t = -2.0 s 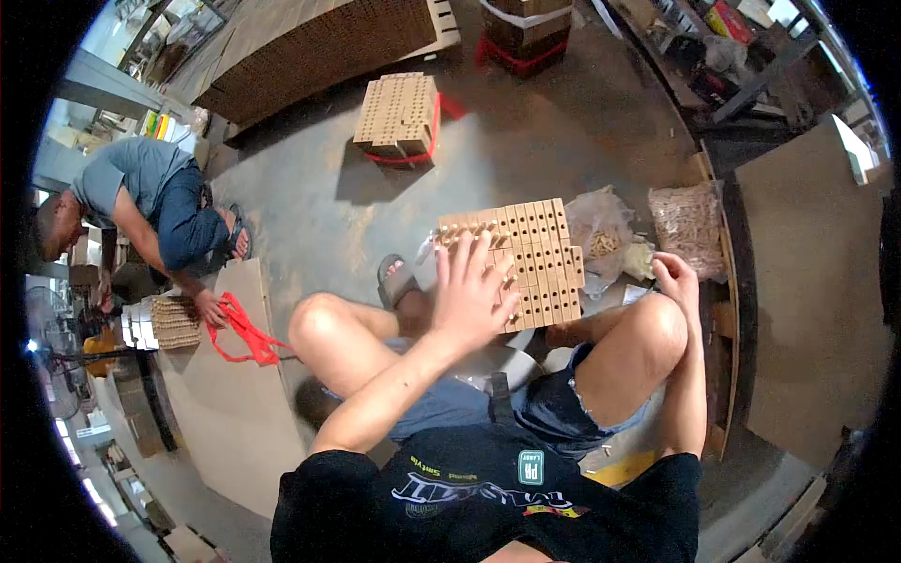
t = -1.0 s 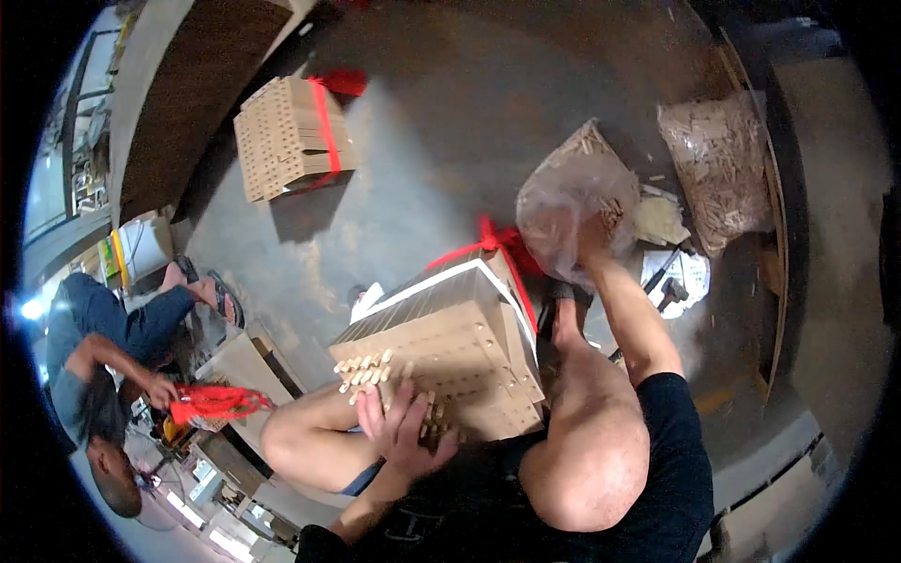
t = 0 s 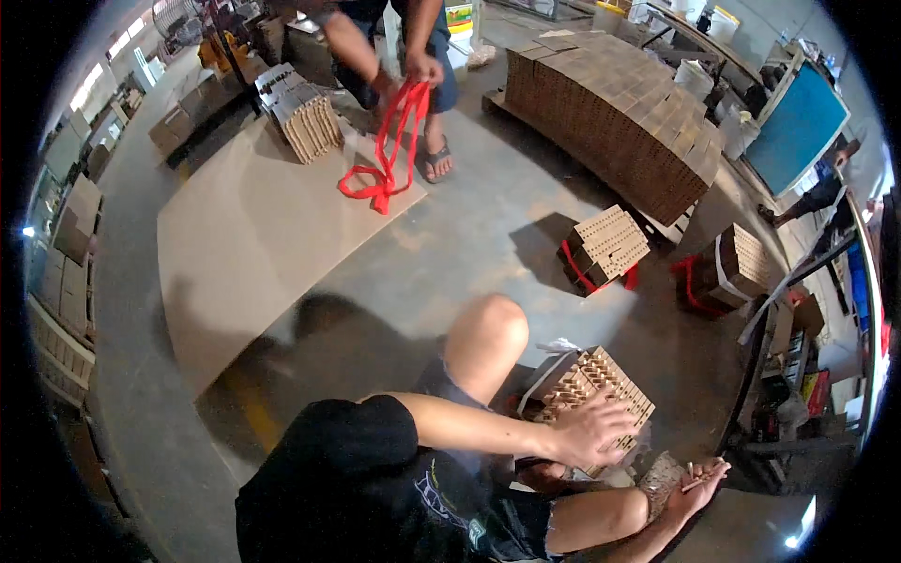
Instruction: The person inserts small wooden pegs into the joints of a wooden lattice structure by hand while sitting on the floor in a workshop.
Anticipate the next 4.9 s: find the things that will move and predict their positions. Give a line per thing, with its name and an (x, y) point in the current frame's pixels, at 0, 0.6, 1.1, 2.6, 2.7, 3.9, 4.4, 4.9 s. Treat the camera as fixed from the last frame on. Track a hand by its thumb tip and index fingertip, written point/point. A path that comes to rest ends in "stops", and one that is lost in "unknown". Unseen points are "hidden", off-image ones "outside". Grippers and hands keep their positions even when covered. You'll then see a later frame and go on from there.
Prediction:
handful of small wooden pegs: (701, 479) (614, 428) (593, 397) (601, 389) (601, 390) (604, 380) stops
left hand: (620, 451)/(635, 423) (629, 414)/(638, 423) (598, 377)/(600, 387) (623, 366)/(616, 384) (623, 367)/(615, 386) (623, 363)/(620, 376) (619, 364)/(622, 371) (623, 372)/(625, 382)
right hand: (729, 465)/(720, 458) (631, 417)/(628, 417) (649, 406)/(651, 397) (616, 395)/(622, 381) (616, 396)/(622, 382) (632, 398)/(637, 393) (625, 391)/(632, 386) (611, 393)/(619, 385)

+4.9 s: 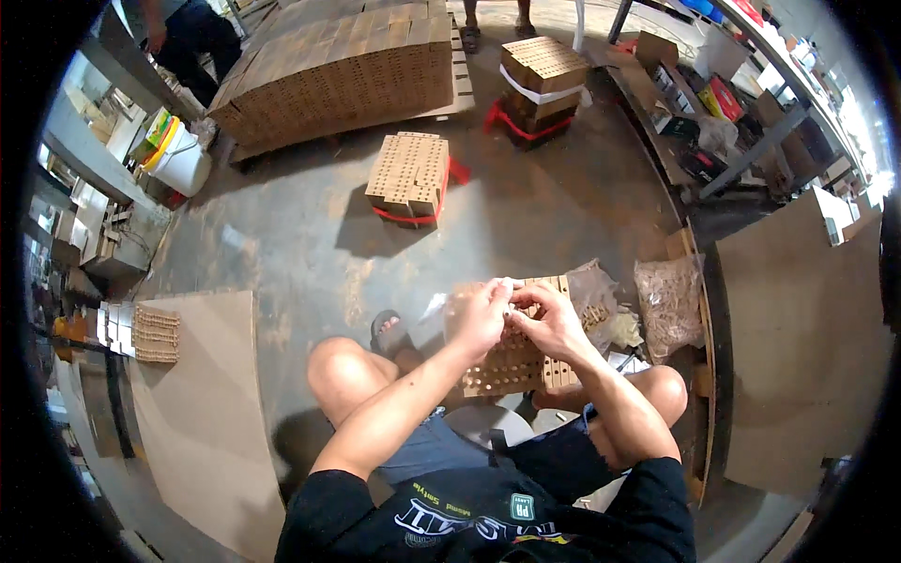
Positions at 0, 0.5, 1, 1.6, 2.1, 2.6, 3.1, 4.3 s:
handful of small wooden pegs: (493, 299) (489, 297) (481, 298) (499, 307) (513, 315) (497, 306) (515, 320) (509, 316)
left hand: (505, 281)/(519, 282) (487, 271)/(497, 266) (480, 278)/(489, 267) (500, 285)/(512, 282) (512, 288)/(525, 292) (498, 284)/(508, 289) (516, 286)/(533, 296) (509, 276)/(530, 295)
right hand: (509, 313)/(510, 297) (549, 292)/(550, 284) (539, 303)/(538, 297) (525, 308)/(525, 294) (526, 316)/(529, 306) (538, 324)/(541, 318) (525, 326)/(526, 312) (532, 336)/(528, 319)

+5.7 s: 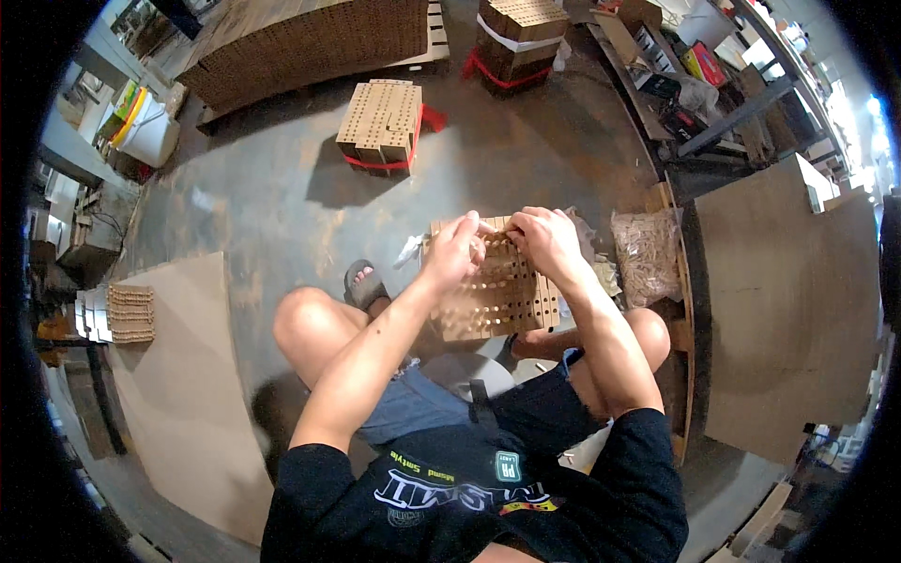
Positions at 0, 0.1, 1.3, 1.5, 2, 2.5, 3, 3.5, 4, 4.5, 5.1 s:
left hand: (472, 212)/(491, 230) (471, 208)/(494, 230) (468, 200)/(492, 219) (467, 201)/(491, 221) (468, 200)/(498, 223) (478, 210)/(509, 233) (468, 193)/(500, 217) (489, 197)/(517, 220) (505, 206)/(535, 230) (529, 214)/(542, 229) (459, 190)/(488, 207)
right hand: (514, 233)/(517, 225) (515, 234)/(515, 219) (522, 245)/(523, 241) (520, 246)/(521, 243) (516, 246)/(514, 228) (492, 271)/(489, 255) (533, 262)/(535, 255) (533, 262)/(537, 259) (516, 259)/(518, 246) (531, 252)/(533, 246) (541, 258)/(540, 250)

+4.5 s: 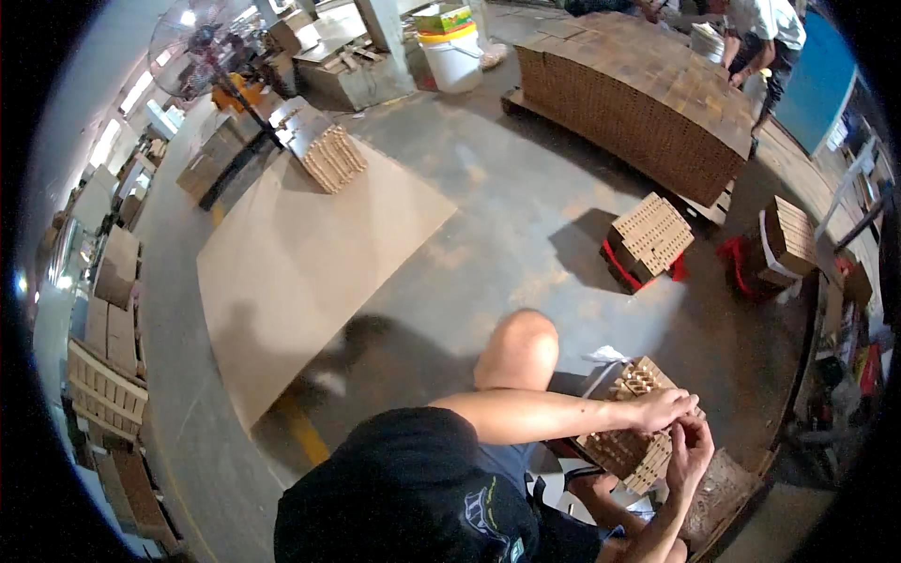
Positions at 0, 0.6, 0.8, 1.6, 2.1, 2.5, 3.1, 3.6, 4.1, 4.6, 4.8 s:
handful of small wooden pegs: hidden (656, 377) (653, 379) (650, 379) (662, 396) (668, 396) (650, 380) (644, 400) hidden hidden hidden
left hand: (697, 395)/(689, 412) (679, 343)/(680, 369) (678, 346)/(678, 371) (675, 348)/(673, 375) (687, 359)/(682, 397) (690, 359)/(687, 399) (676, 345)/(676, 379) (672, 363)/(668, 399) (677, 380)/(676, 415) (676, 400)/(670, 421) (677, 412)/(668, 432)
right hand: (676, 423)/(679, 420) (676, 432)/(680, 426) (662, 436)/(667, 430) (704, 436)/(711, 431) (685, 433)/(699, 419) (677, 421)/(685, 415) (638, 454)/(644, 449) (638, 448)/(645, 436) (639, 433)/(652, 421) (650, 440)/(655, 432) (657, 438)/(663, 430)

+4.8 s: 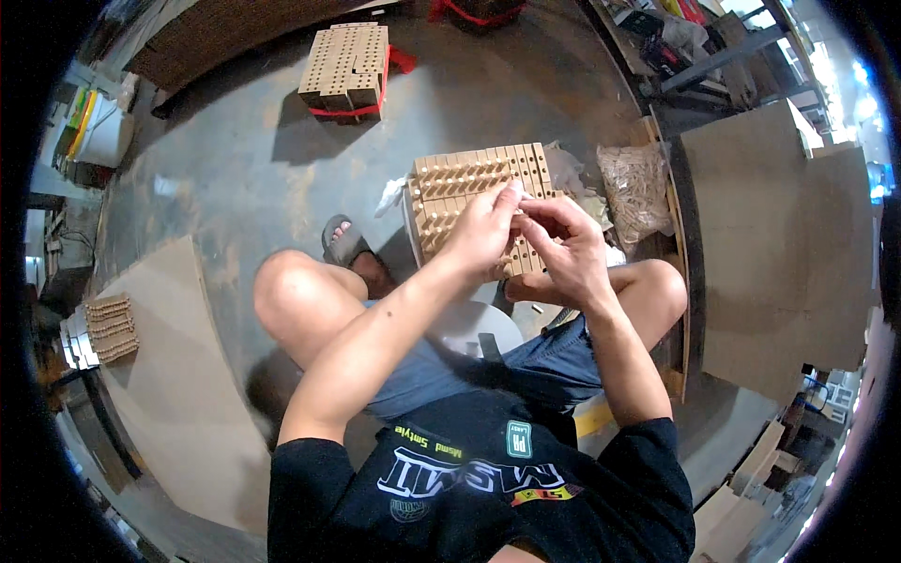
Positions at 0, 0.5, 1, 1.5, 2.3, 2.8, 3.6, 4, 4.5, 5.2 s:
handful of small wooden pegs: hidden (504, 211) (501, 202) (508, 205) (513, 196) (517, 195) (511, 208) (519, 192) (512, 214) hidden
left hand: (519, 179)/(534, 201) (530, 186)/(522, 198) (536, 191)/(522, 199) (516, 171)/(511, 187) (535, 181)/(531, 197) (518, 170)/(524, 195) (520, 214)/(531, 193) (506, 208)/(522, 200) (514, 211)/(521, 212) (513, 213)/(517, 212)
right hand: (528, 219)/(525, 205) (528, 225)/(531, 217) (544, 233)/(546, 226) (538, 270)/(538, 261) (547, 228)/(549, 218) (530, 274)/(536, 257) (530, 230)/(529, 214) (537, 264)/(535, 248) (560, 247)/(561, 238) (579, 235)/(565, 246)

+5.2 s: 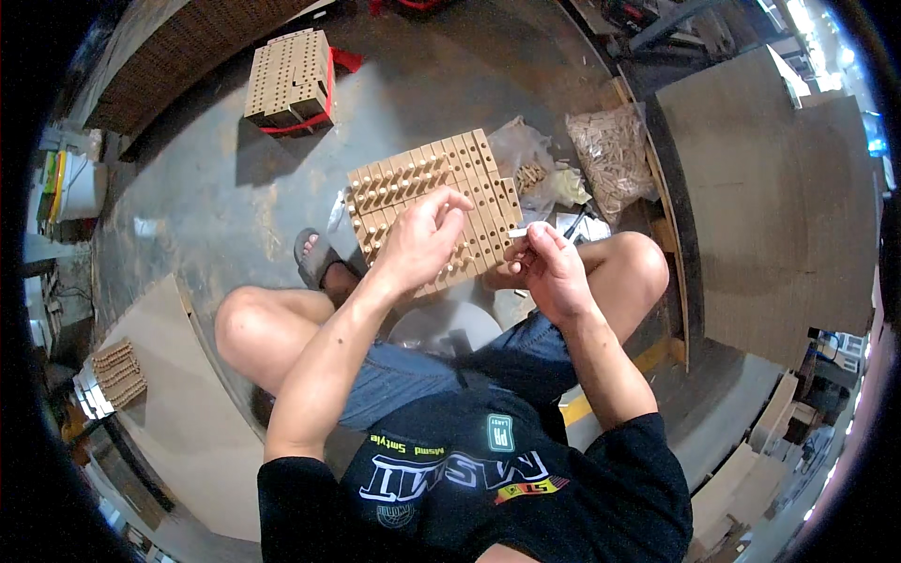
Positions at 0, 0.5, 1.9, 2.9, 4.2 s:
small wooden peg: (518, 232) (502, 241) hidden hidden hidden
left hand: (456, 212)/(463, 208) (457, 210)/(462, 209) (461, 203)/(473, 199) (424, 163)/(448, 161) (434, 167)/(487, 172)
right hand: (533, 225)/(521, 238) (515, 239)/(516, 239) (495, 234)/(493, 216) (495, 259)/(487, 243) (486, 239)/(483, 218)

